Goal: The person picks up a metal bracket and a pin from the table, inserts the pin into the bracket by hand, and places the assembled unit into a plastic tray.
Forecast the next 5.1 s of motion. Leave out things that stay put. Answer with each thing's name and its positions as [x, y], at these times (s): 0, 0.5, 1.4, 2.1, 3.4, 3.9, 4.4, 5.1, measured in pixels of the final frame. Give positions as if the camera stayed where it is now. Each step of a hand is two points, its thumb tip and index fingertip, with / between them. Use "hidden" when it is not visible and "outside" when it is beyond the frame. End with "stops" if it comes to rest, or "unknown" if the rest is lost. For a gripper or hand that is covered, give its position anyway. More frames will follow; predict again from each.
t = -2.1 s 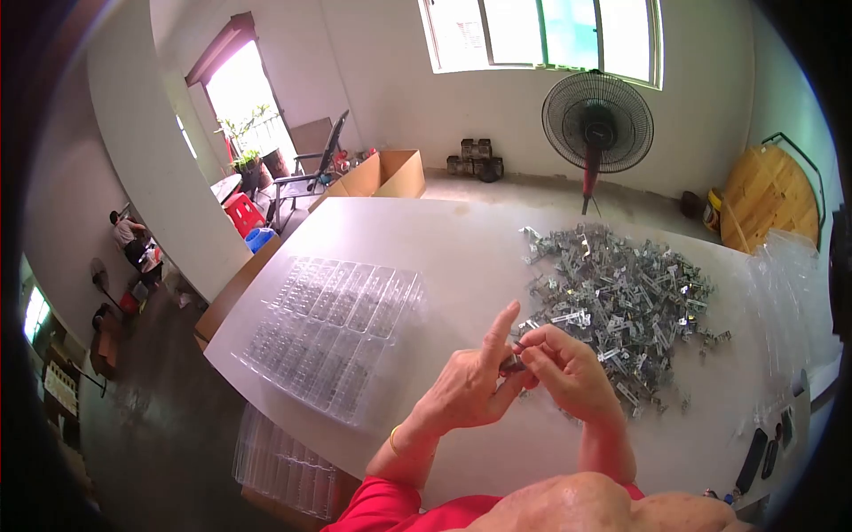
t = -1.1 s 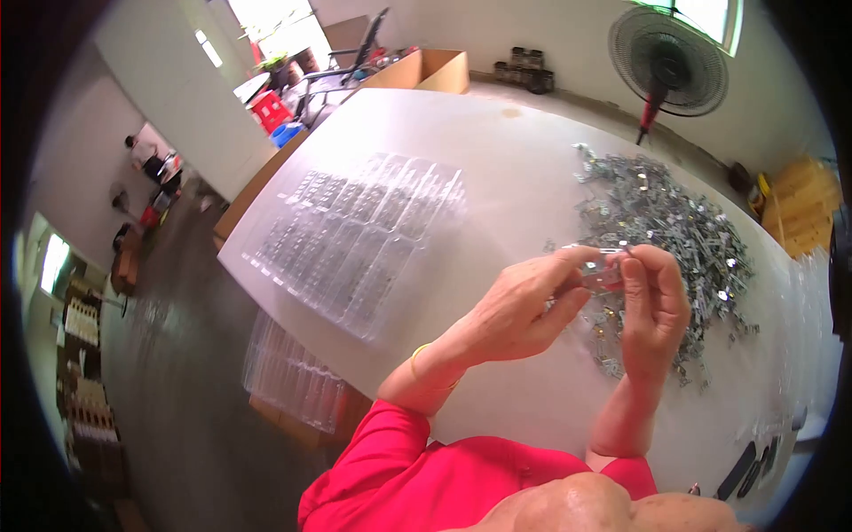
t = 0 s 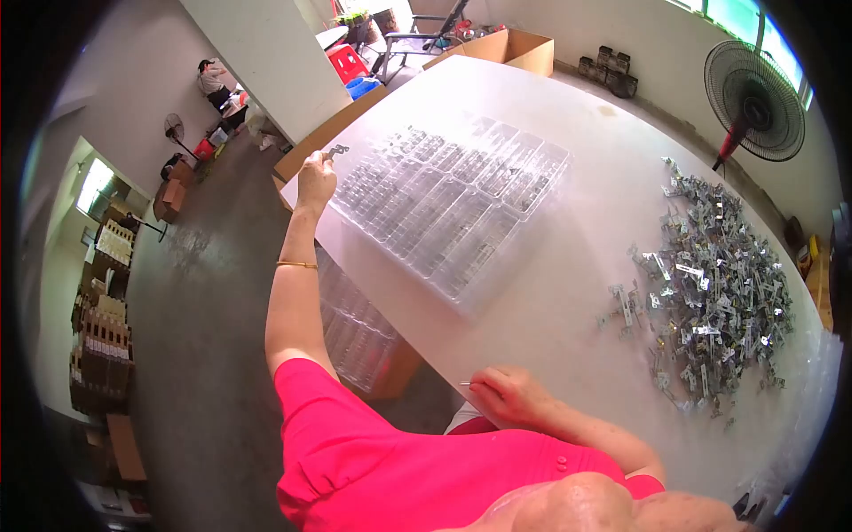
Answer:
silver metal bracket: [333, 153] [344, 165] hidden [354, 177] stops
silver metal bracket: hidden hidden hidden [636, 308] [645, 365] [633, 368] [638, 385] [633, 360]
thin metal pin: [467, 384] [472, 385] [468, 388] [524, 436] [661, 374] [650, 379] [658, 379] [643, 370]
left hand: [328, 160]/[328, 156] [346, 161]/[344, 159] [441, 184]/[448, 167] [625, 322]/[633, 310] [648, 357]/[643, 359] [635, 367]/[634, 363] [631, 384]/[636, 374] [637, 359]/[634, 356]
right hand: [477, 390]/[480, 386] [481, 389]/[481, 385] [478, 392]/[481, 388] [532, 442]/[534, 438] [660, 383]/[657, 380] [645, 383]/[649, 371] [655, 383]/[657, 382] [640, 380]/[641, 375]

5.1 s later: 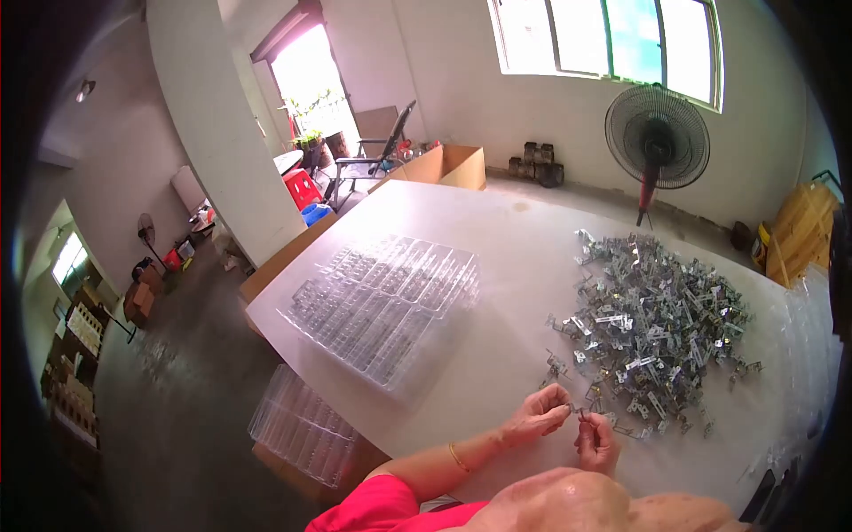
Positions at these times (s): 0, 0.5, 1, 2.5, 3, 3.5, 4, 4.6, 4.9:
silver metal bracket: [567, 408] [564, 406] [568, 406] [584, 412] [567, 417] [571, 409] [568, 417] [571, 406] [573, 411]
thin metal pin: [582, 415] [585, 412] [585, 413] [620, 405] [594, 412] [588, 414] [587, 418] [590, 410] [588, 411]
left hand: [569, 406]/[568, 405] [566, 399]/[566, 400] [567, 404]/[565, 402] [571, 407]/[589, 396] [571, 403]/[574, 416] [574, 408]/[568, 419] stops
right hand: [582, 424]/[581, 420] [586, 423]/[588, 418] [586, 423]/[589, 418] [622, 410]/[614, 407] [594, 420]/[593, 420] stops

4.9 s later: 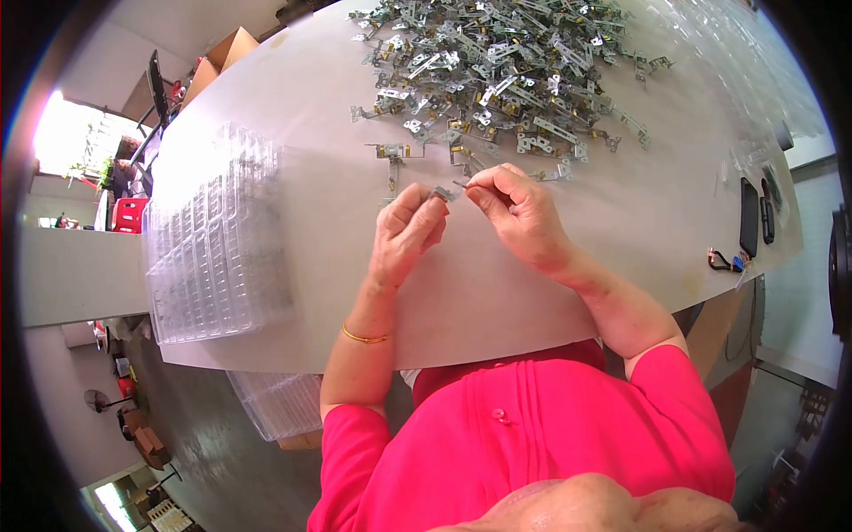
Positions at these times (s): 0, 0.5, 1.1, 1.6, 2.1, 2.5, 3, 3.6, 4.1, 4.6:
silver metal bracket: [441, 197] [450, 219] [449, 206] [443, 190] [444, 199] [439, 196] [439, 207] [421, 189] [130, 255] [129, 245]
thin metal pin: [461, 185] [455, 190] [468, 176] [464, 180] [468, 180] [475, 168] [472, 174] [479, 175] [463, 201] [462, 197]
left hand: [439, 197]/[442, 215] [464, 219]/[449, 223] [456, 213]/[450, 202] [452, 203]/[444, 191] [456, 205]/[445, 187] [436, 203]/[430, 207] [444, 213]/[425, 217] [422, 200]/[408, 204] [139, 258]/[143, 261] [136, 240]/[137, 249]
right hand: [474, 194]/[476, 189] [476, 198]/[467, 190] [480, 182]/[474, 183] [481, 187]/[481, 181] [476, 194]/[480, 189] [486, 181]/[490, 181] [481, 187]/[483, 187] [485, 190]/[483, 190] [467, 206]/[469, 209] [467, 200]/[472, 206]

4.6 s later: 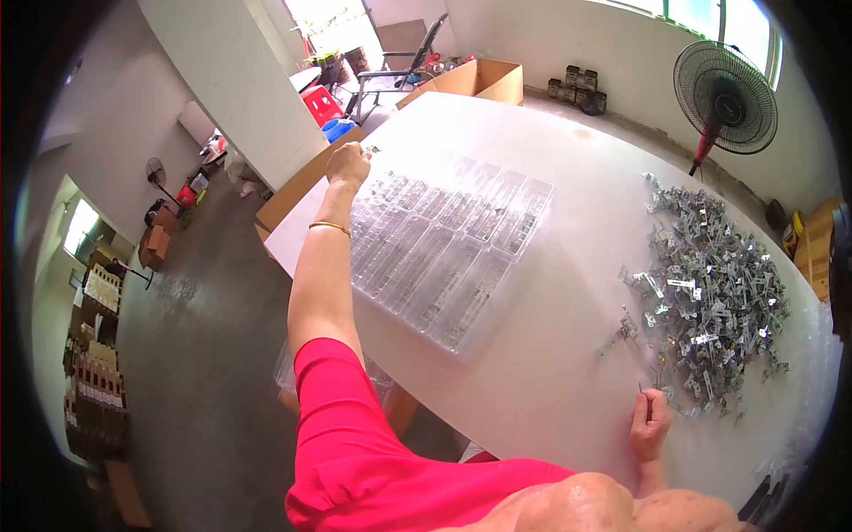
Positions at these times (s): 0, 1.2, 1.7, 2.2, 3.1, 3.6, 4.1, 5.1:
silver metal bracket: [366, 152] hidden [398, 194] [398, 194] hidden hidden hidden hidden
silver metal bracket: [611, 344] [611, 344] [611, 344] [611, 344] [611, 344] hidden hidden [654, 314]
metal bracket with brass fittings: [628, 326] [628, 326] [628, 326] [628, 326] [628, 326] [628, 326] [633, 328] [640, 364]
left hand: [370, 153]/[361, 158] [418, 183]/[421, 181] [647, 404]/[646, 403] [650, 411]/[648, 410] [642, 372]/[640, 373] [621, 340]/[614, 328] [629, 345]/[639, 334] [652, 327]/[654, 322]
right hand: [643, 394]/[642, 399] [654, 387]/[651, 386] outside unknown

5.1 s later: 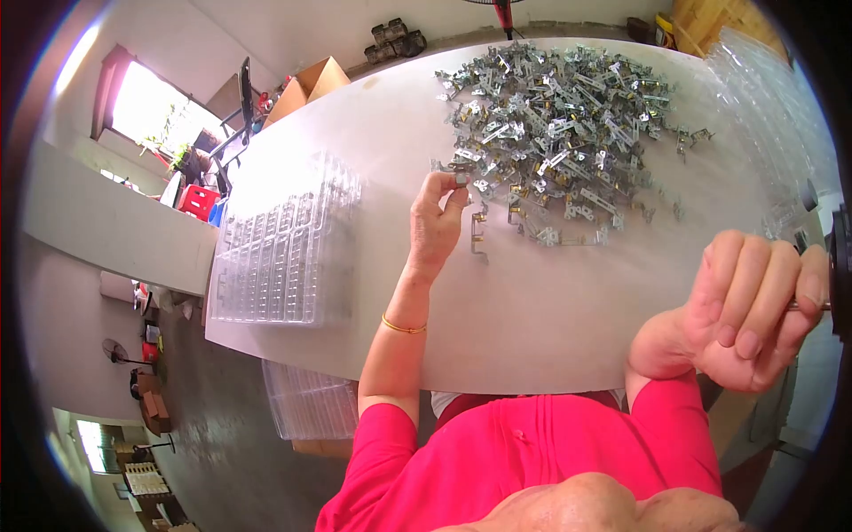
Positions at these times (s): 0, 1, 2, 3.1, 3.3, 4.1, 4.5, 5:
silver metal bracket: [457, 180] [474, 199] [491, 184] [485, 177] [451, 208] [481, 198] [507, 193] [525, 216]
thin metal pin: [807, 307] [501, 169] [503, 177] [532, 147] [511, 168] [509, 176] [503, 175] [508, 164]
left hand: [464, 191]/[461, 186] [466, 162]/[483, 179] [492, 181]/[495, 185] [479, 170]/[490, 179] [442, 159]/[466, 173] [471, 172]/[490, 181] [490, 184]/[502, 190] [515, 214]/[515, 230]
right hand: [799, 325]/[796, 324] [526, 184]/[528, 177] [519, 193]/[517, 172] [544, 159]/[548, 150] [528, 175]/[529, 167] [527, 185]/[531, 171] [532, 176]/[518, 177] [514, 168]/[515, 180]

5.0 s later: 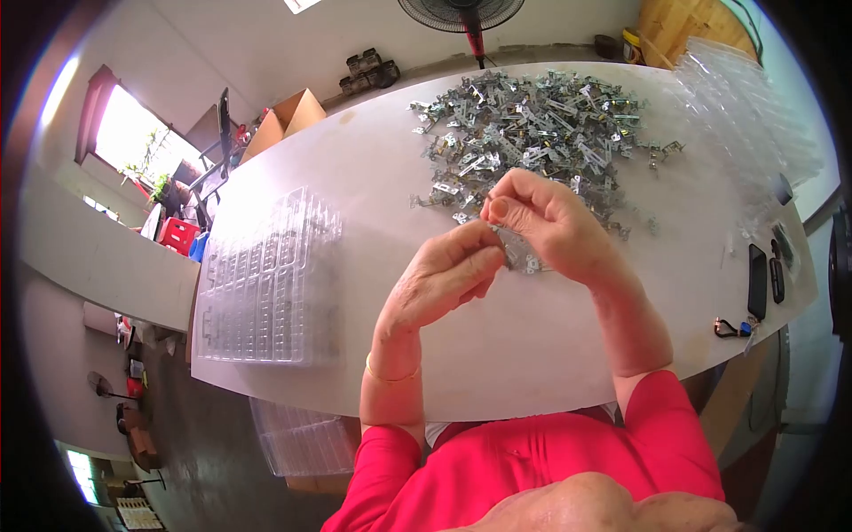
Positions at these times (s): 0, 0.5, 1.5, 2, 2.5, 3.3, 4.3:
silver metal bracket: [507, 249] [456, 245] [450, 222] [461, 218] [475, 218] [450, 210] [487, 223]
left hand: [498, 247]/[498, 262] [446, 202]/[477, 231] [437, 200]/[464, 214] [454, 203]/[462, 216] [481, 218]/[473, 228] [433, 198]/[452, 222] [484, 243]/[468, 242]
right hand: [495, 203]/[496, 214] [491, 224]/[500, 227] [489, 208]/[491, 207] [491, 207]/[494, 195] [494, 200]/[494, 189] [495, 206]/[501, 205] [501, 213]/[496, 216]

